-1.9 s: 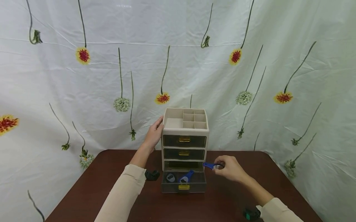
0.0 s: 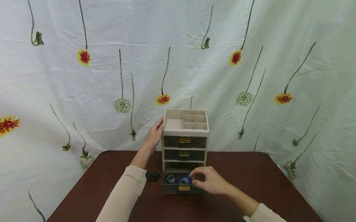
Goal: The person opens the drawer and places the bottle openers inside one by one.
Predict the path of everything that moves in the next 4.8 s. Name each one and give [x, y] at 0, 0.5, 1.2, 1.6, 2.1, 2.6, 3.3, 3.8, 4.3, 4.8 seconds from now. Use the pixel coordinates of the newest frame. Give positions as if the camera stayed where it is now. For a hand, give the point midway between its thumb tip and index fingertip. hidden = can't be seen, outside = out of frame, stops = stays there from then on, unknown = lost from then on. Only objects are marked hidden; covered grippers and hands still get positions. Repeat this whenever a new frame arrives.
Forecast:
dark translucent drawer with gold handle: [184, 185] [184, 185] [184, 185] [184, 185] [184, 183] [183, 181] [184, 177] [183, 175] stops
right hand: [183, 180] [182, 193] [180, 195] [176, 191] [176, 188] [176, 185] [177, 180] [176, 178] stops

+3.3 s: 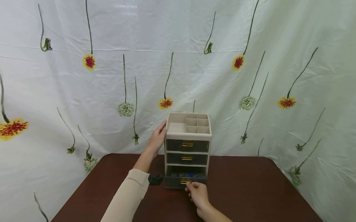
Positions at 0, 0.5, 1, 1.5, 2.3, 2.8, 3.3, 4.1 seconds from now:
dark translucent drawer with gold handle: [186, 181] [186, 179] [186, 178] [186, 177] [186, 174] [186, 172] stops
right hand: [179, 183] [178, 182] [179, 182] [179, 180] [179, 176] [179, 175] [179, 173] [180, 172]

